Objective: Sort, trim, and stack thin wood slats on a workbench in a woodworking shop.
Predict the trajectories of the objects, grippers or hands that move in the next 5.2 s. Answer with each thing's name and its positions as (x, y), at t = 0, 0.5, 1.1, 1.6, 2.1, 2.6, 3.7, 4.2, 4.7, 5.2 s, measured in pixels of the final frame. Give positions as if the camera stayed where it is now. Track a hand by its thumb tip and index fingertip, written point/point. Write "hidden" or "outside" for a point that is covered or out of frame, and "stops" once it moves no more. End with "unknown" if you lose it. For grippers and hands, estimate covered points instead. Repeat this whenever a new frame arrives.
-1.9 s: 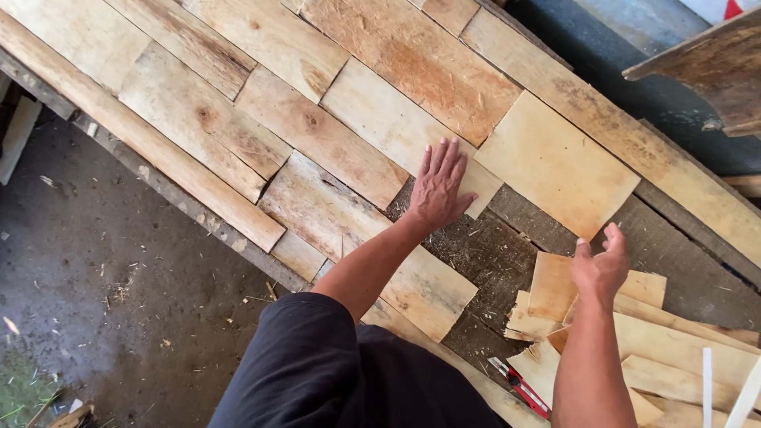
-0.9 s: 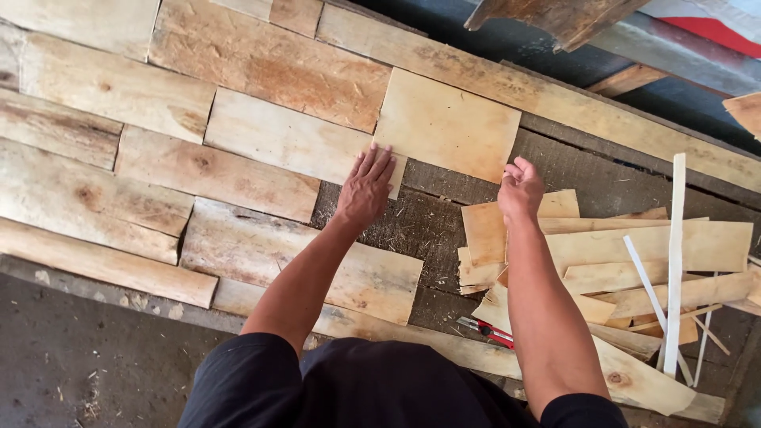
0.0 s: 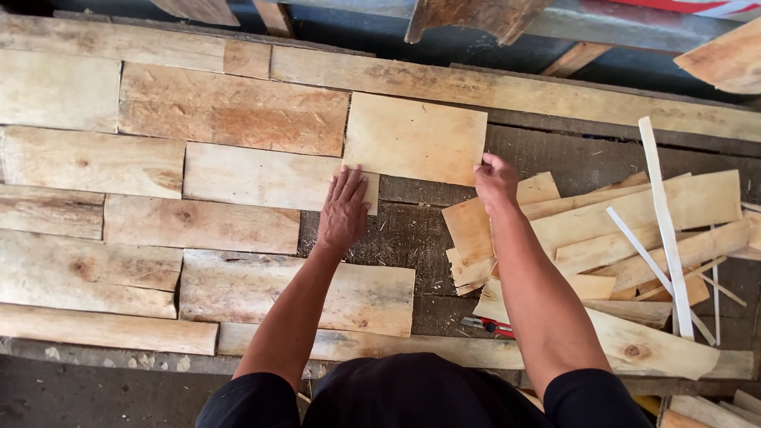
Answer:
wide rectangular tan wood sheet: (415, 139) (468, 179) (651, 309) (667, 325) (714, 358) stops
broad pale wood slat: (636, 214) (636, 214) (636, 214) (597, 215) (586, 262) (618, 276) (634, 271) (635, 276) (644, 272) (645, 275)
long tan wood slat: hidden (600, 219) (600, 219) (600, 219) (600, 219) (600, 219) (594, 248) (595, 253) (597, 238) (612, 250)
long narrow cream wood strip: (666, 226) (666, 226) (666, 226) (666, 226) (666, 226) (724, 216) (752, 222) (749, 218) (737, 218) (734, 214)
short thin white strip: (640, 250) (640, 250) (640, 250) (640, 250) (640, 250) (683, 257) (691, 251) (691, 252) (687, 249) (684, 249)
short orange-tan wood sheet: (482, 222) (482, 222) (482, 222) (482, 222) (482, 222) (482, 222) (524, 231) (527, 235) (519, 215) (519, 215)
left hand: (368, 200)/(363, 176) (377, 221)/(364, 198) (470, 234)/(466, 218) (480, 231)/(475, 222) (546, 315)/(549, 295) (472, 238)/(465, 219) (508, 298)/(521, 287) (505, 303)/(506, 306) (478, 244)/(486, 244) (498, 258)/(498, 257)
right hand: (476, 165)/(481, 155) (522, 220)/(522, 210) (567, 318)/(578, 312) (591, 315)/(594, 312) (589, 314)/(571, 303) (603, 324)/(590, 309) (616, 321)/(595, 299) (614, 322)/(595, 303) (609, 320)/(590, 311) (608, 320)/(589, 310)

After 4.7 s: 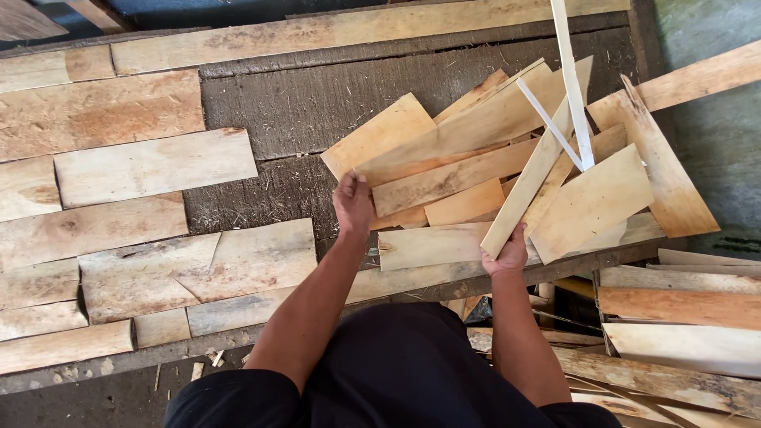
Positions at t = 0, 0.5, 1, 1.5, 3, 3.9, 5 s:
broad pale wood slat: (537, 164) (537, 167) (525, 180) (528, 173) (469, 147) stops
long tan wood slat: (458, 133) (463, 134) (438, 122) (461, 132) (429, 134) stops
pale wood slat with a dark knot: (464, 245) (464, 245) (464, 245) (464, 245) (464, 245) (464, 245) (489, 232)
long narrow cream wood strip: (572, 77) (570, 76) (561, 76) (563, 67) (532, 93) stops
short thin white strip: (551, 124) (550, 126) (543, 129) (545, 126) (478, 125) stops
left hand: (363, 175)/(370, 172) (370, 174)/(377, 177) (335, 144)/(338, 138) (354, 179)/(355, 167) (270, 277)/(260, 265) (283, 277)/(273, 265) (397, 236)/(391, 223)
right hand: (526, 221)/(507, 218) (525, 221)/(507, 218) (523, 221)/(504, 218) (531, 216)/(514, 212) (476, 225)/(473, 222) (535, 230)/(575, 230) (481, 249)/(483, 200)

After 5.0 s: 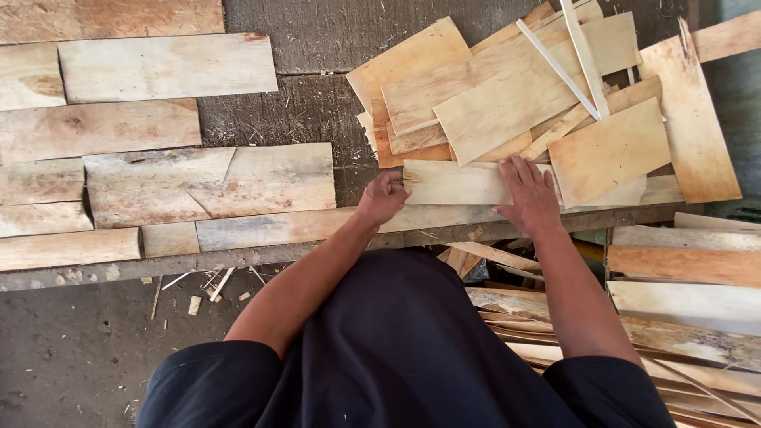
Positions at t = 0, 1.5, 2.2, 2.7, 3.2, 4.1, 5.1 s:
wide rectangular tan wood sheet: (610, 152) (610, 152) (585, 121) (612, 113) (522, 120) (274, 39) (252, 69)
pale wood slat with a dark knot: (517, 184) (378, 49) stops
left hand: (410, 192)/(404, 179) (363, 126)/(360, 120) (378, 148)/(370, 140) (371, 162)/(363, 155) (351, 127)/(377, 136) (224, 89)/(226, 81) (252, 140)/(249, 133)
right hand: (495, 212)/(503, 161) (457, 207)/(461, 180) (516, 155)/(514, 117) (566, 107)/(563, 102) (638, 47)/(632, 38) (384, 76)/(388, 56) (391, 209)/(390, 191)

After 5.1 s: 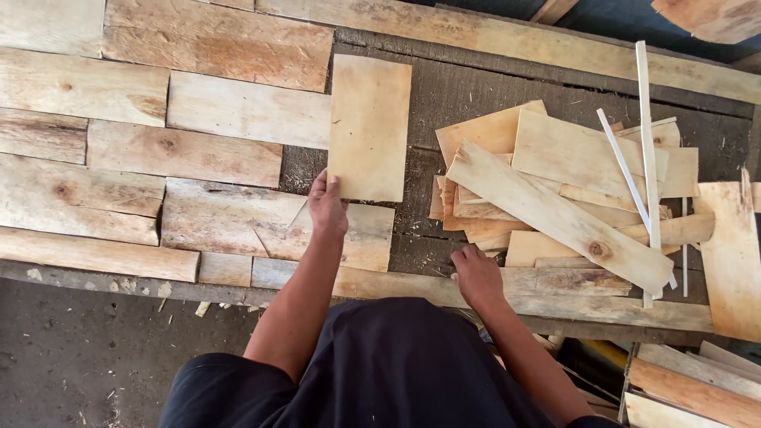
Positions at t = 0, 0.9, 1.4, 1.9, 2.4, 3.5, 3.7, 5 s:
wide rectangular tan wood sheet: (370, 128) (389, 137) (389, 137) (385, 138) (384, 134) (383, 133) (383, 133) (385, 127)
red utility knife: hidden (468, 266) (458, 196) (419, 105) (415, 101) (413, 96) (413, 97) (417, 103)
left hand: (334, 176)/(332, 167) (364, 194)/(353, 175) (411, 199)/(406, 152) (410, 208)/(408, 154) (408, 205)/(406, 153) (409, 204)/(405, 152) (409, 204)/(405, 152) (412, 198)/(407, 147)
right hand: (453, 278)/(456, 260) (476, 276)/(477, 261) (451, 211)/(455, 199) (420, 123)/(428, 93) (418, 123)/(421, 91) (417, 123)/(418, 86) (418, 123)/(419, 86) (418, 130)/(422, 91)

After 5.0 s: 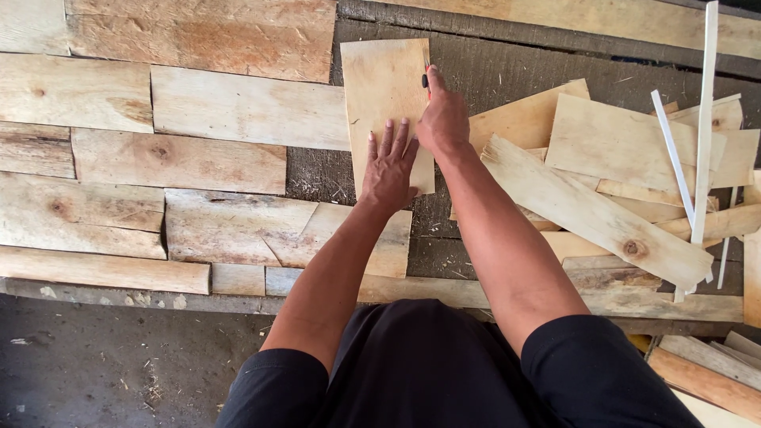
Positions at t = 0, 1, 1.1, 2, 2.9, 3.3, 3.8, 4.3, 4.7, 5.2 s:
red utility knife: (427, 81) (430, 103) (431, 104) (433, 149) (437, 179) (435, 190) (440, 209) (448, 170) (427, 69) (425, 69)
right hand: (427, 114)/(434, 64) (428, 132)/(439, 90) (429, 135)/(440, 92) (437, 173)/(441, 137) (440, 210)/(445, 167) (439, 220)/(443, 181) (445, 248)/(448, 205) (450, 194)/(456, 158) (430, 91)/(437, 51) (428, 89)/(434, 50)

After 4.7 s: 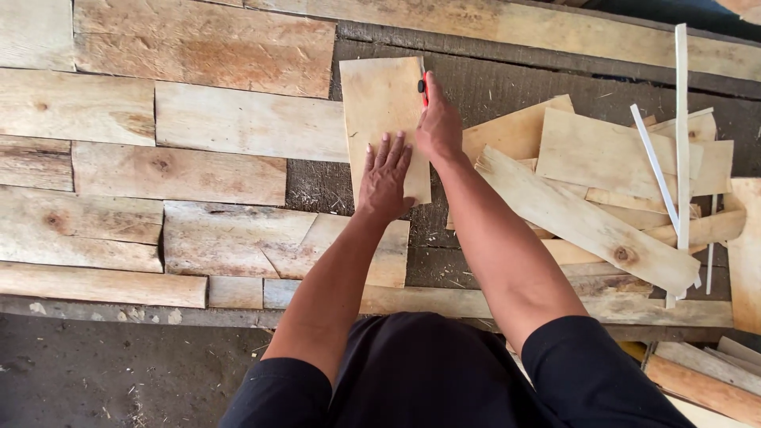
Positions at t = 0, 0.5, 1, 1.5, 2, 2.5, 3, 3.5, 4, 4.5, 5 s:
red utility knife: (423, 88) (421, 88) (421, 98) (428, 157) (434, 209) (446, 175) (425, 117) (426, 132) (427, 139) (426, 150) (428, 161)
right hand: (426, 108)/(432, 72) (425, 107)/(430, 71) (424, 129)/(427, 85) (433, 180)/(436, 142) (441, 248)/(439, 206) (444, 192)/(451, 160) (426, 136)/(434, 105) (428, 152)/(434, 120) (429, 161)/(436, 127) (429, 172)/(436, 137) (431, 181)/(435, 145)

